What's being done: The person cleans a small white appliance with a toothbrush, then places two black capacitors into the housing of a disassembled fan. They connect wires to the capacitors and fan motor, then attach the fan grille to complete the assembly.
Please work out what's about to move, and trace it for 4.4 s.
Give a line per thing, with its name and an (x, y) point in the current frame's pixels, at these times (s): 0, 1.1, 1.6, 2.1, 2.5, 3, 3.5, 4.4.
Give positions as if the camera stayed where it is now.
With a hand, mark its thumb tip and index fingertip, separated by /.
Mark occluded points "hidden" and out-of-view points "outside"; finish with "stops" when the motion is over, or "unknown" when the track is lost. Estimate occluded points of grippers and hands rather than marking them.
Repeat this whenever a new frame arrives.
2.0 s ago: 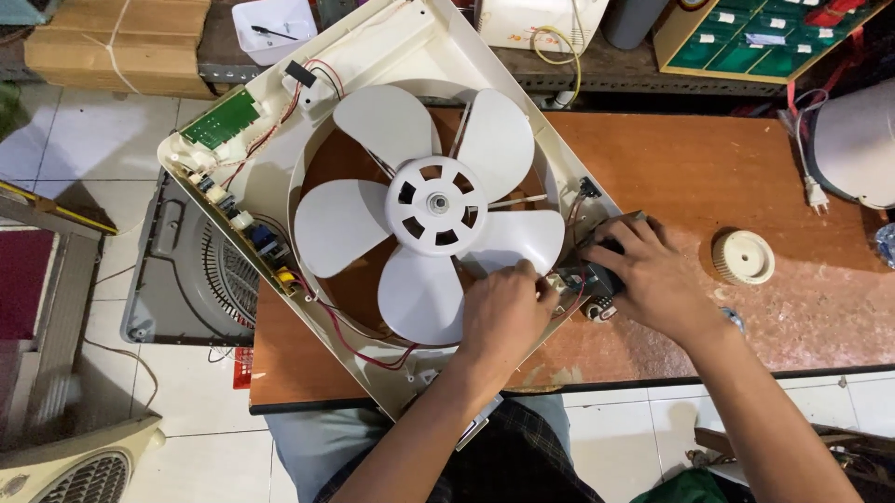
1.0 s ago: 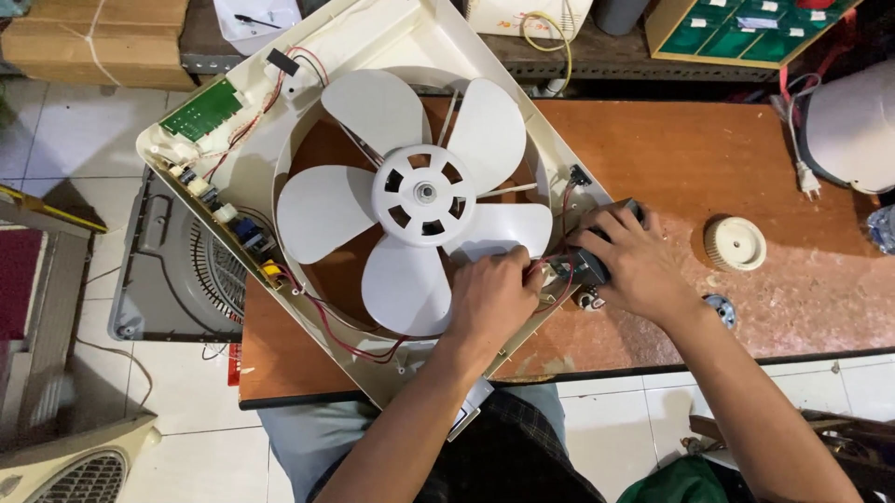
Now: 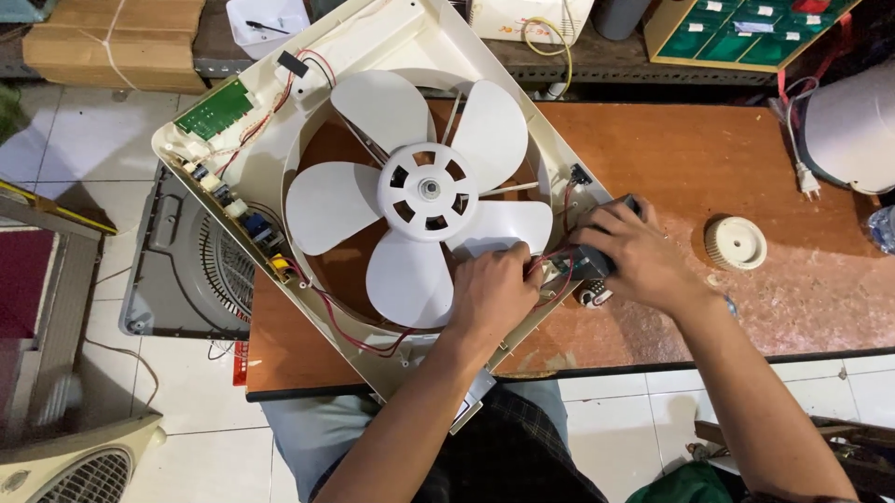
dark gray plastic block: (601, 243) (607, 236) (609, 239) (606, 242) (607, 238) (608, 270) (584, 253) (594, 236)
red wires: (538, 261) (536, 266) (535, 266) (533, 268) (537, 261) (537, 253) (541, 262) (545, 279)
left hand: (539, 266)/(523, 276) (541, 270)/(522, 279) (539, 269)/(521, 278) (536, 271)/(519, 277) (537, 264)/(518, 272) (532, 260)/(517, 268) (531, 278)/(527, 262) (565, 287)/(552, 303)
right hand: (614, 275)/(583, 249) (576, 285)/(632, 202) (575, 283)/(651, 215) (574, 283)/(656, 218) (574, 279)/(672, 215) (600, 314)/(611, 225) (559, 272)/(580, 220) (567, 275)/(600, 212)

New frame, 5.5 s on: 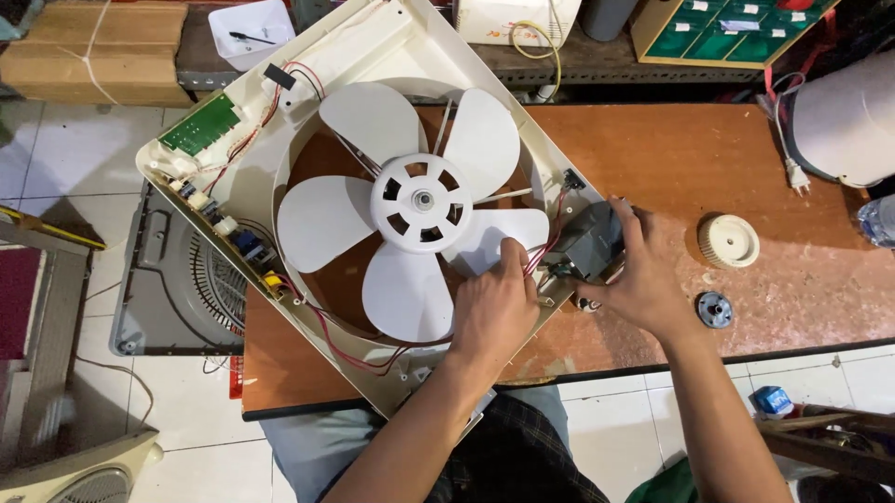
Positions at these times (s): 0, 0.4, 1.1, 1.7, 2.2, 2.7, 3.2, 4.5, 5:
dark gray plastic block: (589, 240) (589, 237) (599, 247) (608, 236) (602, 234) (603, 233) (601, 229) (605, 239) (605, 239)
red wires: (533, 265) (534, 267) (541, 273) (556, 277) (560, 279) (549, 292) stops
left hand: (526, 284)/(525, 268) (531, 284)/(528, 270) (539, 292)/(534, 280) (551, 296)/(545, 283) (560, 299)/(551, 284) (319, 362)/(299, 349) (350, 355)/(304, 327) (341, 373)/(349, 323) (234, 428)/(322, 321)
right hand: (569, 293)/(614, 201) (569, 296)/(596, 196) (577, 296)/(616, 207) (579, 284)/(646, 193) (575, 282)/(645, 197) (578, 286)/(632, 196) (577, 277)/(627, 191) (456, 496)/(438, 393) (463, 290)/(471, 199)

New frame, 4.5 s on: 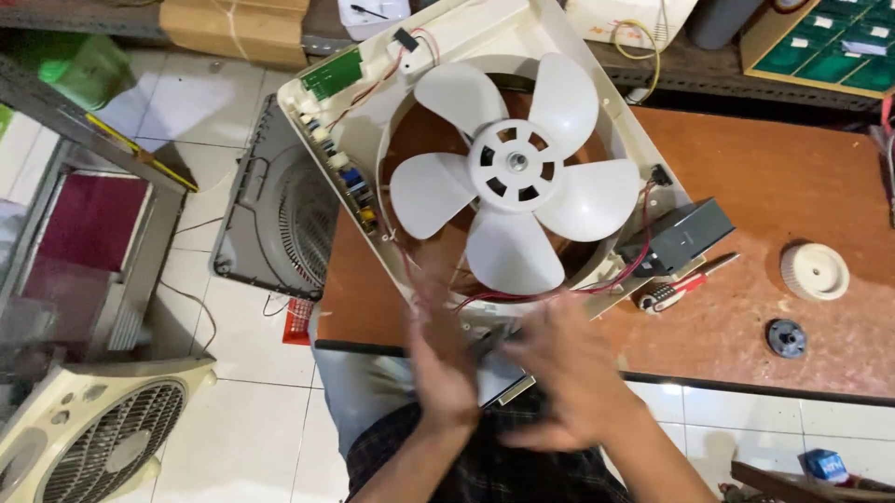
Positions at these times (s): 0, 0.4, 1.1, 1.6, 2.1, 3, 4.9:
gray fan grille cover: (287, 214) (287, 214) (290, 209) (286, 221) (283, 222) (299, 221) (256, 298)
left hand: (415, 313)/(425, 273) (349, 316)/(433, 243) (265, 235)/(234, 236) (223, 277)/(225, 263) (226, 269)/(223, 263) (376, 226)/(373, 237) (306, 297)/(309, 291)
right hand: (507, 443)/(502, 347) (566, 233)/(579, 159) (517, 302)/(520, 267) (550, 296)/(549, 282) (553, 291)/(553, 278) (599, 299)/(595, 285) unknown

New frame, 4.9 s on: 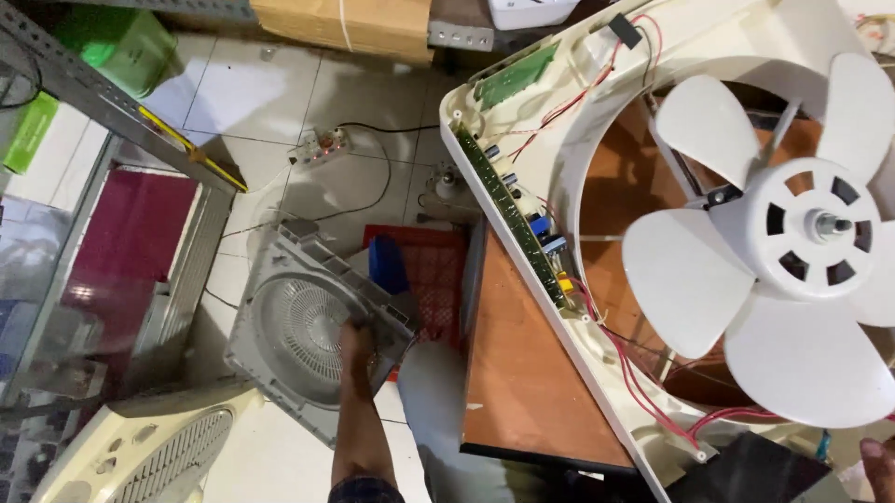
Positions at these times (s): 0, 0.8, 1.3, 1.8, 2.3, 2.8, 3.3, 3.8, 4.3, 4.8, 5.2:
gray fan grille cover: (319, 330) (297, 285) (195, 269) (356, 255) (693, 141) outside outside (808, 276) (785, 250) (749, 256) (684, 250)
left hand: (369, 326)/(370, 317) (323, 303)/(325, 298) (204, 280)/(209, 266) (614, 399)/(555, 410) outside unknown

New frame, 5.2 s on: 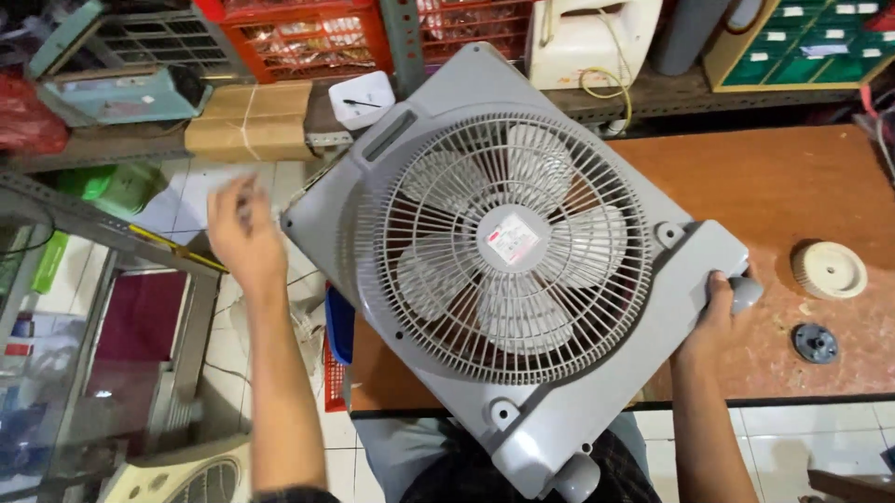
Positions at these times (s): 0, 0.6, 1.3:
left hand: (259, 191)/(257, 176) (348, 285)/(319, 267) (329, 276)/(303, 255)
right hand: (717, 277)/(724, 265) (735, 290)/(769, 266) (719, 269)/(741, 251)

